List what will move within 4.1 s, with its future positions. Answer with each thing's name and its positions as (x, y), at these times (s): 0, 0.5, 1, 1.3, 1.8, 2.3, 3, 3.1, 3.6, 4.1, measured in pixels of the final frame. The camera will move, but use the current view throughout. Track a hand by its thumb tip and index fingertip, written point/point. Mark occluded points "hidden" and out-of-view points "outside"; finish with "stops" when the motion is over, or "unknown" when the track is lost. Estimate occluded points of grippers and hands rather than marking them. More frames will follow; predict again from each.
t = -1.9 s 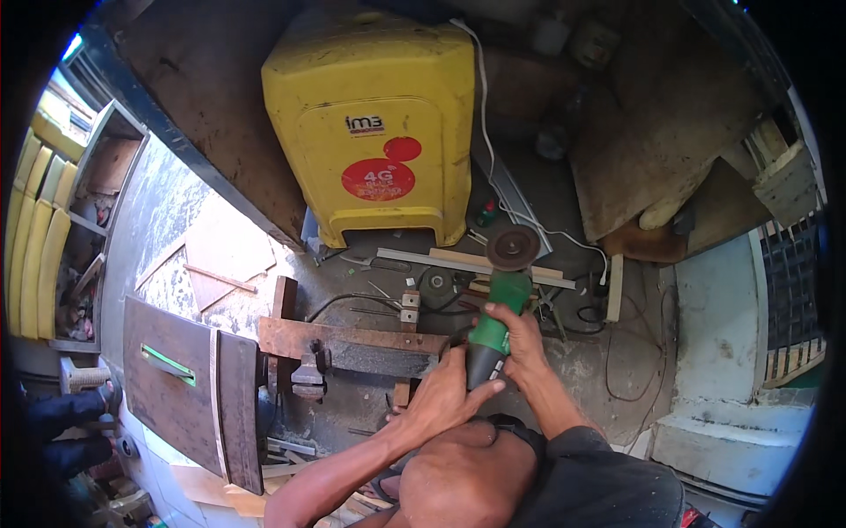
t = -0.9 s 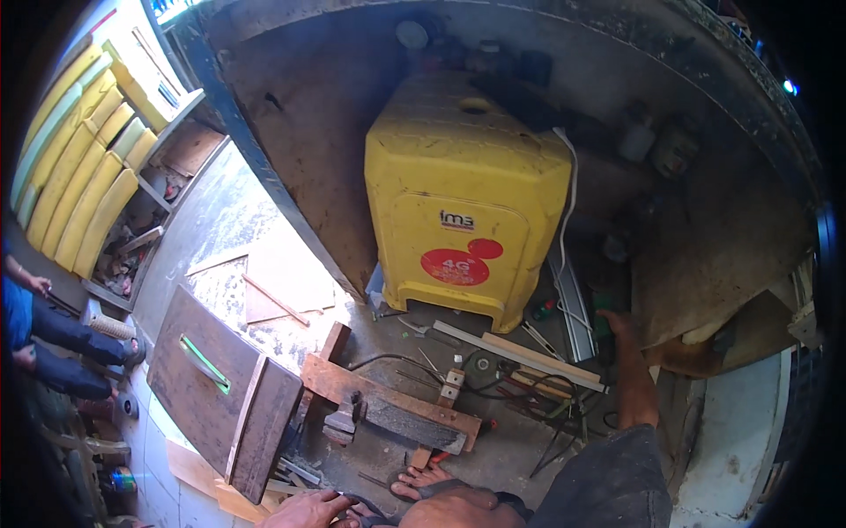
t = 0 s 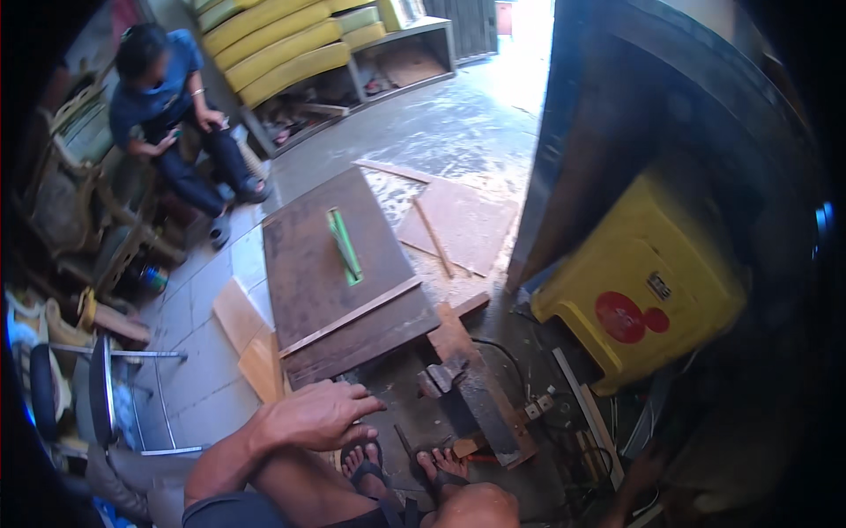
thin brown wooden stick: (276, 371) (276, 371) (281, 366) (280, 367) (264, 408) stops
short thick wooden board: (259, 370) (259, 370) (259, 370) (259, 370) (265, 375) (236, 384) (220, 365) (229, 367) (262, 383) (259, 386)
left hand: (374, 436)/(379, 409) (379, 452)/(389, 421) (286, 387)/(273, 381) (298, 396)/(293, 396) (306, 386)/(271, 385) (240, 399)/(258, 381) (224, 389)/(242, 360) (242, 379)/(246, 364) (330, 379)/(311, 373) (332, 385)/(315, 376)
right hand: (657, 444)/(663, 445) outside/(428, 490) (431, 511)/(428, 465) (427, 505)/(428, 459) (398, 514)/(396, 467) (408, 516)/(401, 470) (403, 513)/(400, 467) (403, 515)/(400, 468) (399, 513)/(393, 467) (410, 429)/(389, 392)

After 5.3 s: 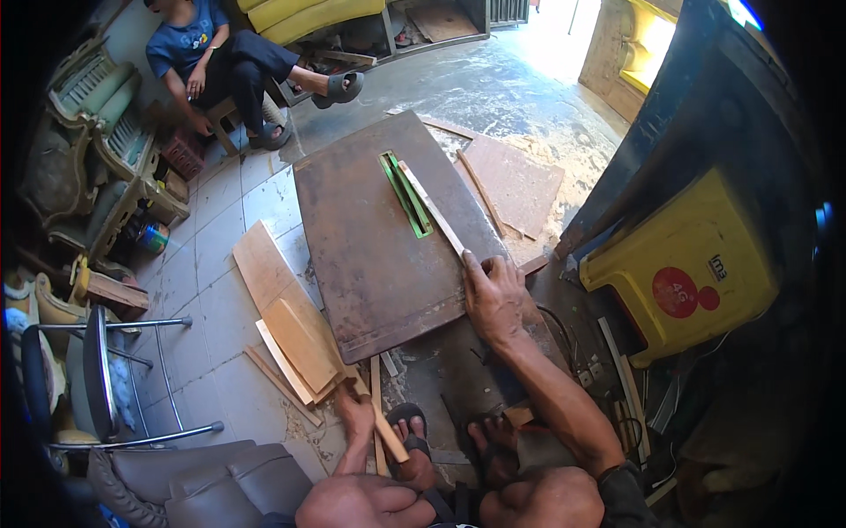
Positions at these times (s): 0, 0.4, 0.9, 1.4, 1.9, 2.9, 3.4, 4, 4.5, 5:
thin wooden strip: (435, 214) (433, 210) (532, 214) (548, 250) stops
pale flat wooden slat: (373, 408) (390, 406) (379, 411) (325, 387) (314, 325) (440, 217) (435, 212) (435, 208) (435, 205) (432, 196)
left hand: (362, 394)/(353, 378) (386, 408)/(378, 390) (378, 405)/(365, 390) (346, 388)/(333, 377) (366, 341)/(348, 319) (438, 309)/(440, 293) stops
right hand: (470, 273)/(469, 252) (461, 272)/(461, 249) (536, 260)/(547, 240) (451, 373)/(445, 359) (418, 423)/(409, 370) (470, 282)/(474, 253) (467, 275)/(468, 248) (464, 270)/(464, 243) (462, 266)/(462, 240) (458, 251)/(457, 226)

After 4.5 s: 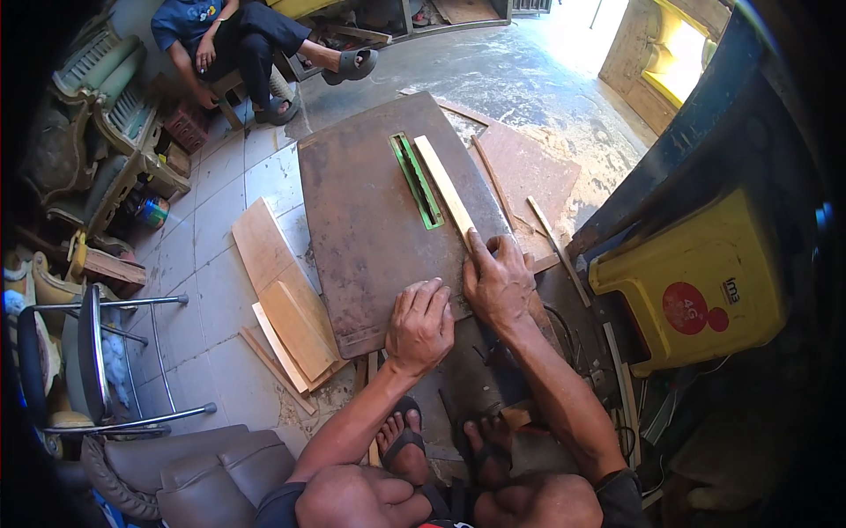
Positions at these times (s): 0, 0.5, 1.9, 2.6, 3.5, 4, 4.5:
right hand: (470, 261)/(472, 233) (467, 244)/(468, 217) (474, 239)/(481, 221) stops

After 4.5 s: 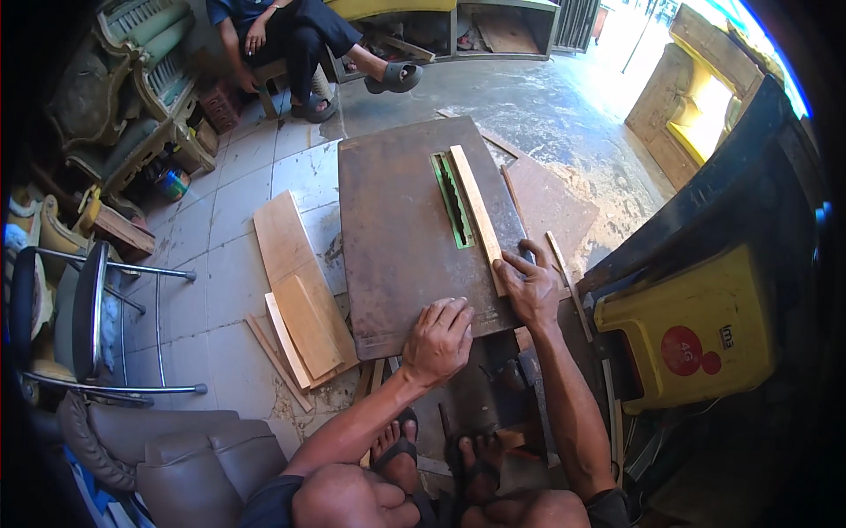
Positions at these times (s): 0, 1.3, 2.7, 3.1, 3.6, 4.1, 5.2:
short wooden board with pencil lines: (309, 326) (309, 326) (394, 295) (446, 318) (467, 314) (462, 313) (393, 306)
left hand: (467, 327)/(470, 309) (471, 331)/(473, 311) (410, 364)/(396, 322) (457, 344)/(440, 296) (490, 319)/(460, 275) (479, 322)/(457, 274) (387, 321)/(377, 275)

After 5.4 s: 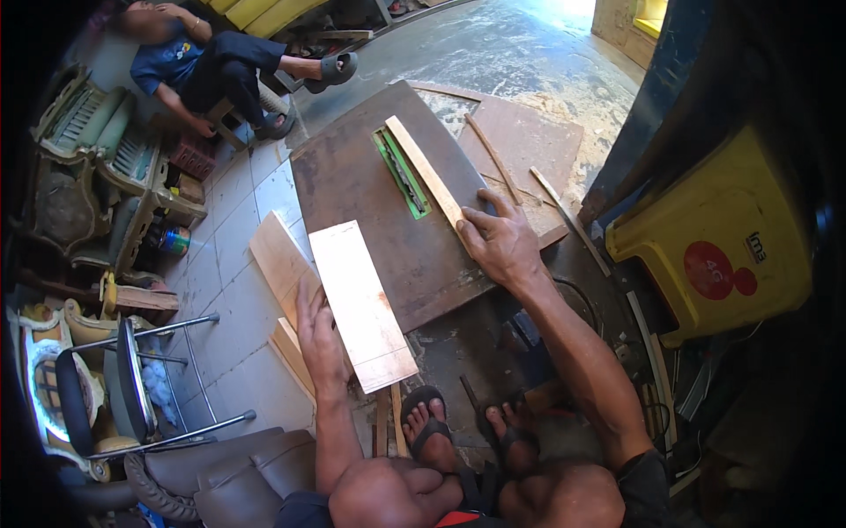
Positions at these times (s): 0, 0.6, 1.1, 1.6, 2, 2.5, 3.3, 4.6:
short wooden board with pencil lines: (362, 306) (374, 301) (436, 310) (448, 290) stops
left hand: (333, 307)/(313, 277) (369, 297)/(339, 270) (440, 314)/(404, 276) (454, 286)/(411, 254) (449, 278)/(406, 249) (456, 279)/(412, 250) (456, 279)/(412, 252) (450, 282)/(409, 253)

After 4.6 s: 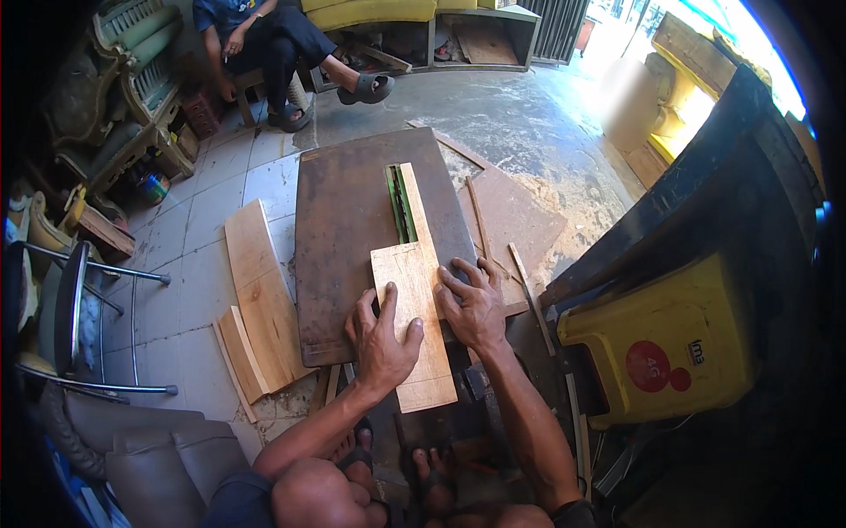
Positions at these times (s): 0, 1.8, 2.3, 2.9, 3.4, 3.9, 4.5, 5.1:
left hand: (416, 325)/(387, 287) (406, 331)/(384, 292) (391, 332)/(374, 295) (391, 331)/(376, 296) (390, 331)/(376, 295) (388, 330)/(375, 295) (385, 329)/(372, 293) (414, 309)/(418, 278)

